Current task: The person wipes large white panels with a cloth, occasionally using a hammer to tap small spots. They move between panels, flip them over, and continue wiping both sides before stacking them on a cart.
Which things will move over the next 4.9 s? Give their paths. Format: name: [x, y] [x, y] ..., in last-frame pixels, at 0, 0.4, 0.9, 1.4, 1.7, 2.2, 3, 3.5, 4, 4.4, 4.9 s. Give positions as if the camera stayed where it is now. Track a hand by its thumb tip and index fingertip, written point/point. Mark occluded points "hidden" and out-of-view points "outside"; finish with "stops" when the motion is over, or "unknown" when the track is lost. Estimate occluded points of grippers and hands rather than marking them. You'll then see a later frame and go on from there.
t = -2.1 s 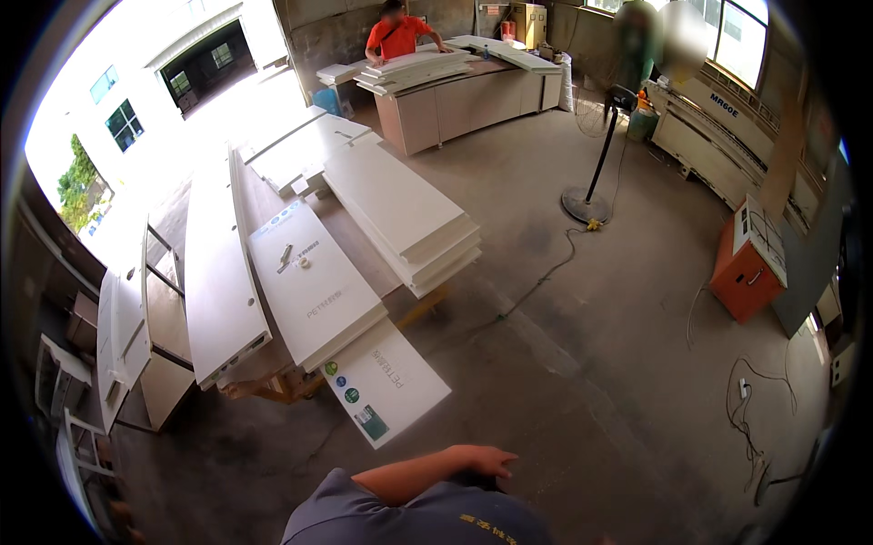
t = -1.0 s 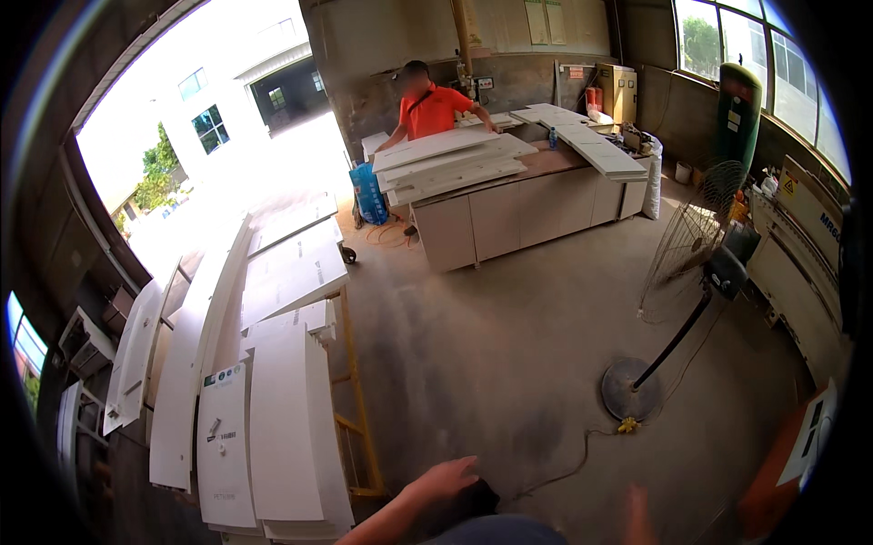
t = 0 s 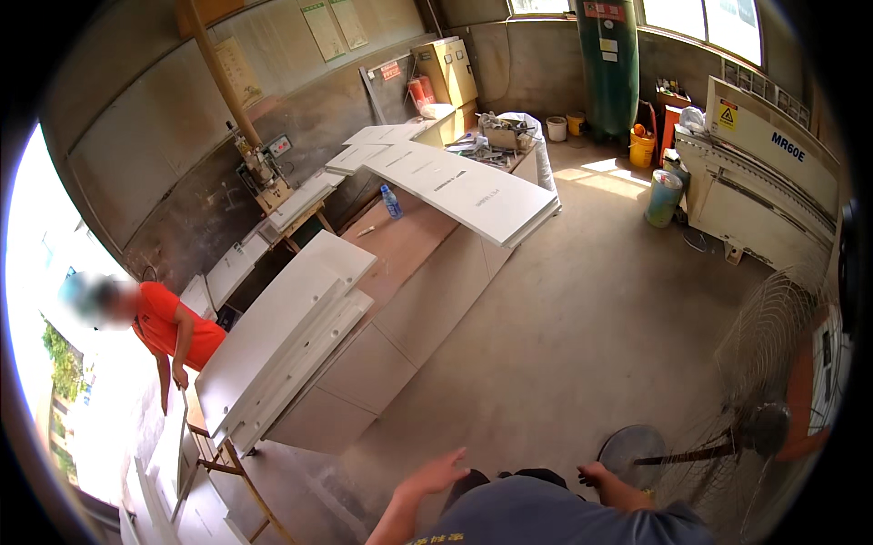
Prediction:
wooden-handled hammer: hidden hidden [472, 132] [472, 132] [472, 132] [465, 141] [565, 166] [570, 117] [530, 154] [368, 440] outside
thin white plastic strip: hidden hidden hidden hidden [483, 159] [508, 162] [563, 172] [570, 280] [607, 409] [606, 438] outside
left hand: [471, 469]/[463, 448] [503, 316]/[492, 304] [546, 197]/[532, 189] [507, 170]/[495, 168] [492, 159]/[487, 160] [475, 139]/[473, 139] [565, 168]/[566, 169] [577, 278]/[572, 272] [606, 406]/[611, 400] [603, 441]/[605, 429] outside
right hand: [579, 466]/[580, 472] [612, 367]/[609, 374] [657, 308]/[657, 315] [678, 194]/[681, 198] [668, 197]/[670, 202] [638, 154]/[640, 159] [575, 172]/[577, 177] [586, 137]/[589, 138] [550, 156]/[549, 147] [360, 448]/[391, 428] outside

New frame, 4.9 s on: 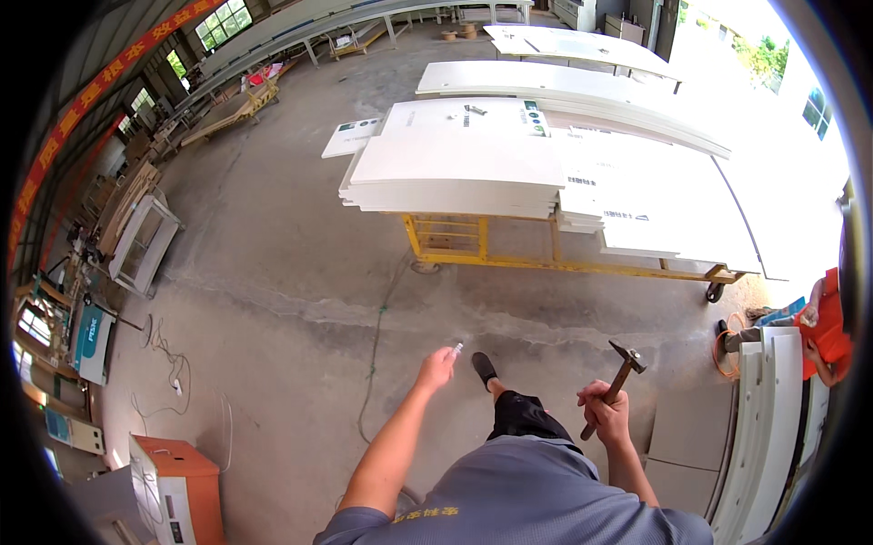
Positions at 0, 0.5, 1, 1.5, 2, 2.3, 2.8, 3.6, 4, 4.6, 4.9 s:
wooden-handled hammer: [611, 392] [317, 197] [265, 200] [251, 130] [305, 111] [330, 97] [388, 72] [508, 65] [567, 77] [637, 75] [649, 73]
thin white plastic strip: [456, 352] hidden hidden hidden hidden [301, 101] [376, 77] [509, 59] [545, 65] [614, 70] [624, 73]
left hand: [452, 356]/[455, 361] [311, 418]/[314, 422] [266, 313]/[268, 316] [245, 240]/[246, 242] [271, 166]/[270, 167] [301, 102]/[301, 103] [344, 110]/[343, 112] [506, 57]/[505, 59] [543, 64]/[542, 64] [612, 69]/[611, 69] [623, 72]/[621, 72]
right hand: [585, 397]/[578, 396] [330, 211]/[334, 214] [268, 209]/[274, 214] [253, 140]/[255, 142] [299, 115]/[305, 117] [331, 95]/[333, 100] [394, 75]/[404, 72] [506, 70]/[515, 74] [565, 80]/[573, 85] [634, 79]/[635, 81] [651, 76]/[647, 78]

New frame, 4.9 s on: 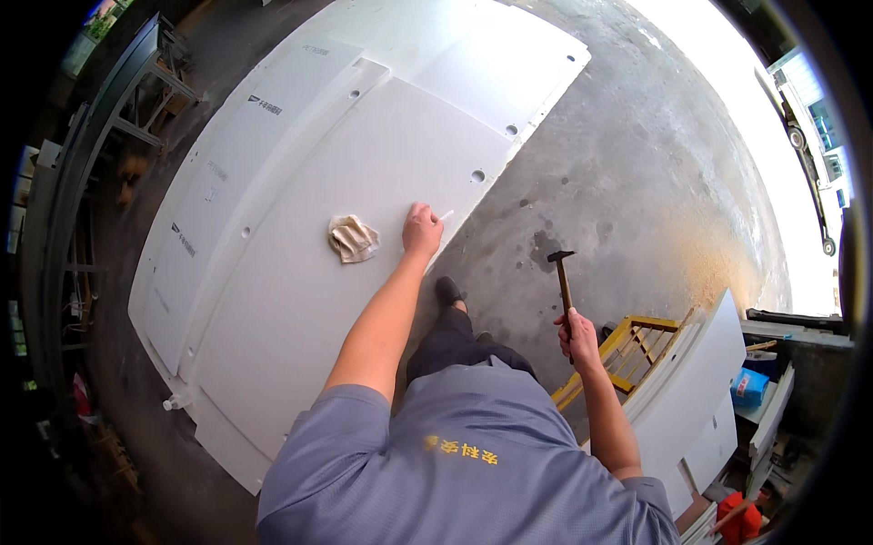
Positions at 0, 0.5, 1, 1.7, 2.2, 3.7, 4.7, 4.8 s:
wooden-handled hammer: [566, 302] [505, 217] [495, 214] [500, 213] [501, 210] [498, 209] [385, 292] [377, 312]
thin white plastic strip: [445, 217] [466, 198] [464, 202] [466, 200] [466, 200] [462, 207] [393, 277] [380, 293]
left hand: [439, 221]/[435, 222] [457, 202]/[453, 205] [457, 205]/[453, 208] [457, 203]/[454, 207] [460, 203]/[457, 207] [453, 209]/[450, 212] [390, 282]/[397, 281] [381, 297]/[386, 295]
right hand: [571, 310]/[558, 322] [512, 227]/[509, 244] [506, 223]/[507, 240] [511, 224]/[513, 240] [510, 222]/[512, 239] [512, 215]/[519, 233] [439, 304]/[412, 285] [429, 323]/[398, 309]

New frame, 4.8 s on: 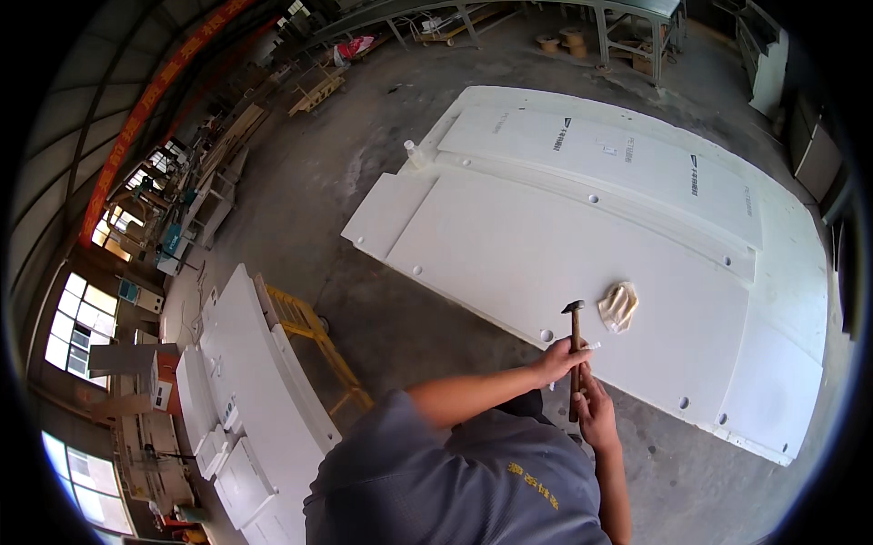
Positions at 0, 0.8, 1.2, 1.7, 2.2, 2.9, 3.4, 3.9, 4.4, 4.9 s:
wooden-handled hammer: [576, 347] [421, 195] [474, 164] [486, 145] stops
thin white plastic strip: [591, 346] [504, 195] [476, 155] [479, 140] stops
cream wiping cloth: [618, 307] [642, 309] [621, 311] [552, 212] [403, 259] [412, 262] [479, 300] [681, 395] [640, 379] [711, 409]
left hand: [589, 348]/[589, 352] [416, 207]/[418, 193] [470, 167]/[479, 157] [438, 190]/[442, 178] [382, 286]/[400, 293] [389, 270]/[393, 275] [486, 232]/[490, 214] [648, 295]/[656, 265] [651, 291]/[663, 265] [650, 290]/[664, 264]
right hand: [577, 395]/[585, 367] [642, 299]/[670, 298] [615, 312]/[641, 316] [543, 226]/[566, 212] [399, 281]/[401, 263] [398, 287]/[415, 265] [448, 311]/[475, 296] [659, 384]/[685, 395] [611, 363]/[639, 370] [682, 383]/[704, 399]

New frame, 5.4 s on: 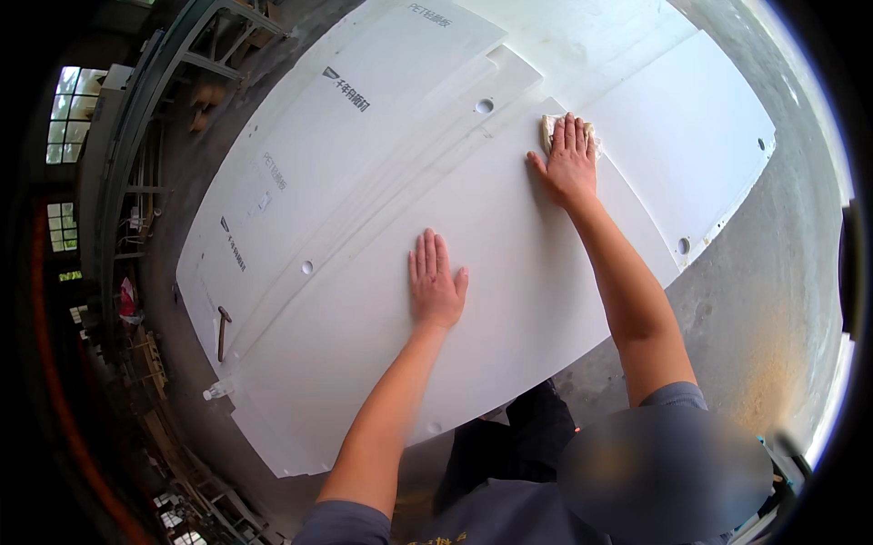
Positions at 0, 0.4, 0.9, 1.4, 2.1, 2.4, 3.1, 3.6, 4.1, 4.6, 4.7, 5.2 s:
cream wiping cloth: [566, 134] [439, 345] [589, 331] [467, 192] hidden hidden outside outside outside outside outside outside
plain white panel with hinge holes: [436, 307] [436, 307] [387, 332] [427, 351] [339, 403] [341, 452] outside outside outside outside outside outside
left hand: [465, 271]/[438, 237] [447, 439]/[436, 428] [388, 406]/[404, 406] [446, 427]/[460, 411] [435, 441]/[414, 422] [435, 478]/[419, 456] outside outside/[553, 540] [637, 513]/[648, 490] [642, 517]/[659, 500] [642, 518]/[660, 500] [556, 512]/[566, 497]
right hand: [535, 152]/[565, 119] [451, 360]/[431, 358] [581, 307]/[569, 330] [448, 201]/[424, 171] [349, 295]/[357, 278] [296, 357]/[300, 333] outside outside outside outside outside outside

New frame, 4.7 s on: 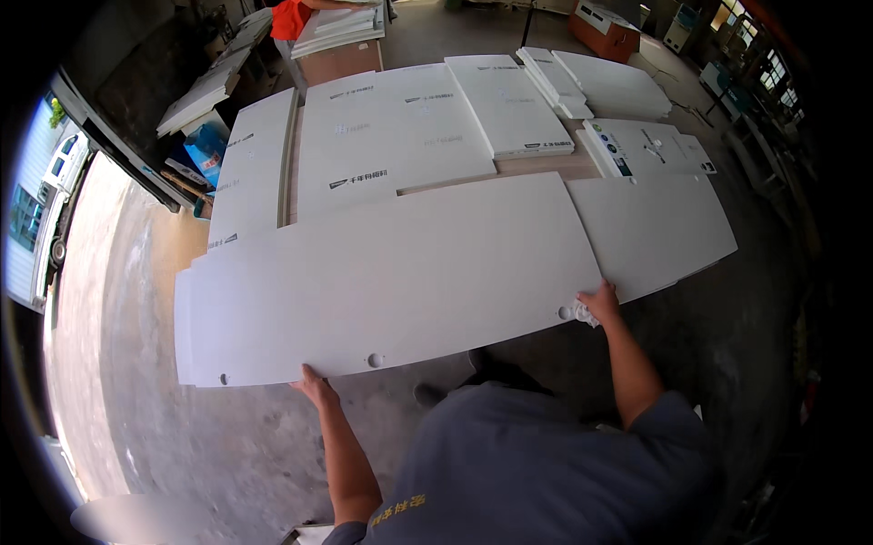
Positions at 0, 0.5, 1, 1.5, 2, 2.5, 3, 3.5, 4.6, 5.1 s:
cream wiping cloth: [587, 312] [470, 273] [417, 445] [478, 521] outside outside outside outside [623, 488] [639, 439]
plain white panel with hinge holes: [386, 285] [340, 374] [340, 374] hidden hidden hidden hidden hidden hidden hidden
left hand: [304, 365]/[289, 370] [411, 412]/[402, 412] [586, 493]/[593, 497] [624, 536]/[636, 542] outside outside [655, 507]/[669, 493] [644, 510]/[661, 500] [641, 459]/[643, 472] [702, 367]/[700, 369]
right hand: [579, 298]/[604, 281] [460, 260]/[444, 269] [408, 448]/[407, 453] [476, 529]/[477, 524] outside outside outside outside [626, 486]/[624, 487] [638, 455]/[632, 438]

